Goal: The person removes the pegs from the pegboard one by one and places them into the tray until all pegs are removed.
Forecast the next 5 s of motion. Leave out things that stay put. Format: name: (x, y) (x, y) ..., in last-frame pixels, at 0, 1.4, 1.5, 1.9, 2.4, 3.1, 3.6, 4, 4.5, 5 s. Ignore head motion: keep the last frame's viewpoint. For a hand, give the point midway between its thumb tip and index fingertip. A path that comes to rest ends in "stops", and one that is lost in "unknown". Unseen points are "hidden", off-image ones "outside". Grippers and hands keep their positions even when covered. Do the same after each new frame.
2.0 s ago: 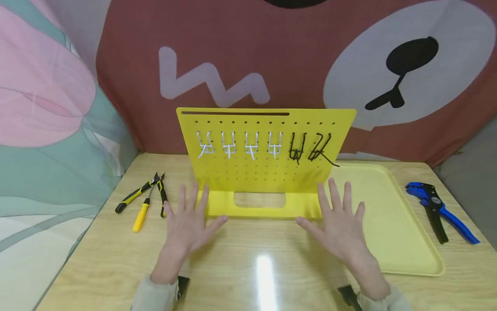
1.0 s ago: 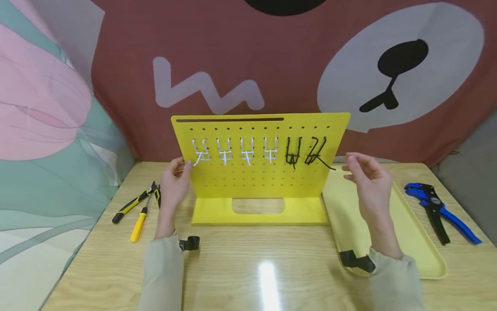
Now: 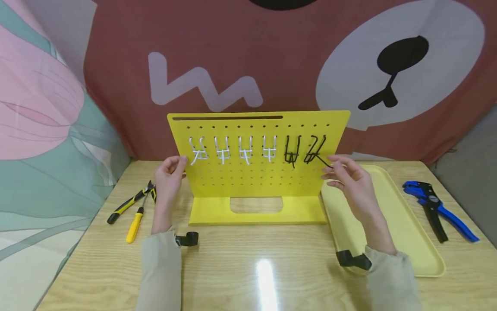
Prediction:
black wire peg hook: (315, 151) (317, 158) (317, 162) (326, 176) (350, 183) (338, 183) (336, 185) (336, 187) stops
right hand: (334, 161) (334, 165) (337, 166) (347, 173) (365, 173) (350, 169) (346, 170) (343, 172) (350, 158) (332, 164)

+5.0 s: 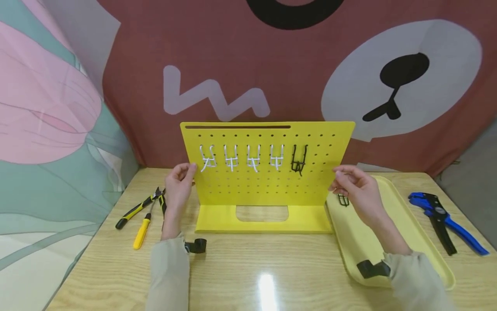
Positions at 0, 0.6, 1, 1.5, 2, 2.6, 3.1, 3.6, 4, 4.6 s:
black wire peg hook: (298, 161) (298, 161) (299, 160) (299, 160) (296, 160) (293, 184) (304, 201) (346, 201) (375, 192) (367, 195)
right hand: (338, 172) (310, 171) (300, 170) (300, 173) (302, 174) (312, 178) (321, 189) (369, 187) (394, 181) (382, 182)

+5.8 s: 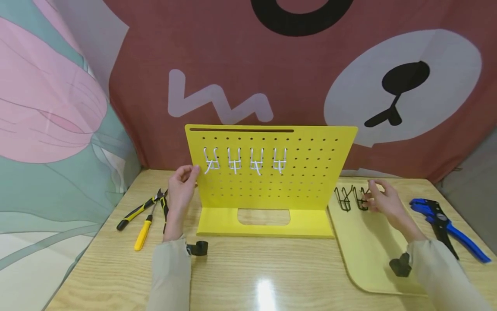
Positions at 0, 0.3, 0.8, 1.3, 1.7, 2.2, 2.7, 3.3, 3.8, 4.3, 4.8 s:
white wire peg hook: (279, 162) (279, 162) (279, 162) (279, 162) (279, 162) (279, 160) (279, 160) (273, 175) (275, 196) (300, 204) (343, 211)
right hand: (371, 181) (370, 171) (320, 195) (292, 182) (285, 169) (278, 171) (277, 172) (283, 174) (288, 188) (312, 197) (353, 204)

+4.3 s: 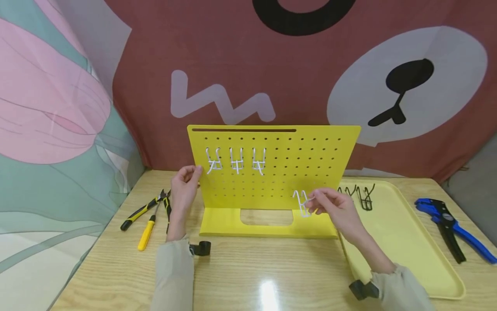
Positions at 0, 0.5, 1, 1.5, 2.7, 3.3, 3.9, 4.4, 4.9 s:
white wire peg hook: (303, 204) (347, 212) (381, 205) (388, 205) (382, 203) stops
right hand: (315, 197) (357, 204) (390, 195) (395, 192) (392, 186) (334, 189) (280, 182) (262, 170) (260, 171)

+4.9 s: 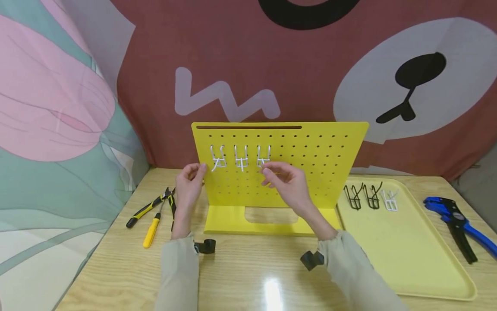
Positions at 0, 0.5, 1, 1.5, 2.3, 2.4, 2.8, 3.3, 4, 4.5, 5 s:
white wire peg hook: (264, 159) (262, 159) (267, 171) (289, 189) (342, 211) (349, 212) (359, 222) (361, 225) stops
right hand: (265, 170) (263, 173) (276, 171) (299, 184) (354, 204) (359, 206) (369, 214) (370, 217) (347, 197) (282, 194) (246, 174)

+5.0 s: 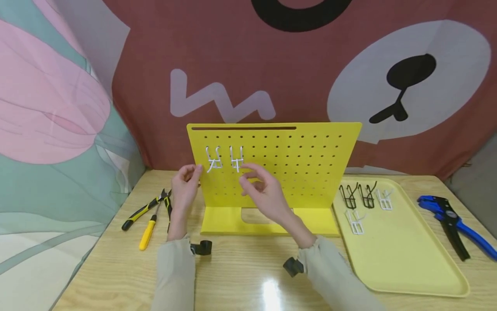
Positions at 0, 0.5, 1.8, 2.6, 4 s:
white wire peg hook: (237, 159) (237, 157) (268, 185) (341, 196) (376, 222)
right hand: (242, 174) (234, 168) (279, 181) (357, 190) (388, 213)

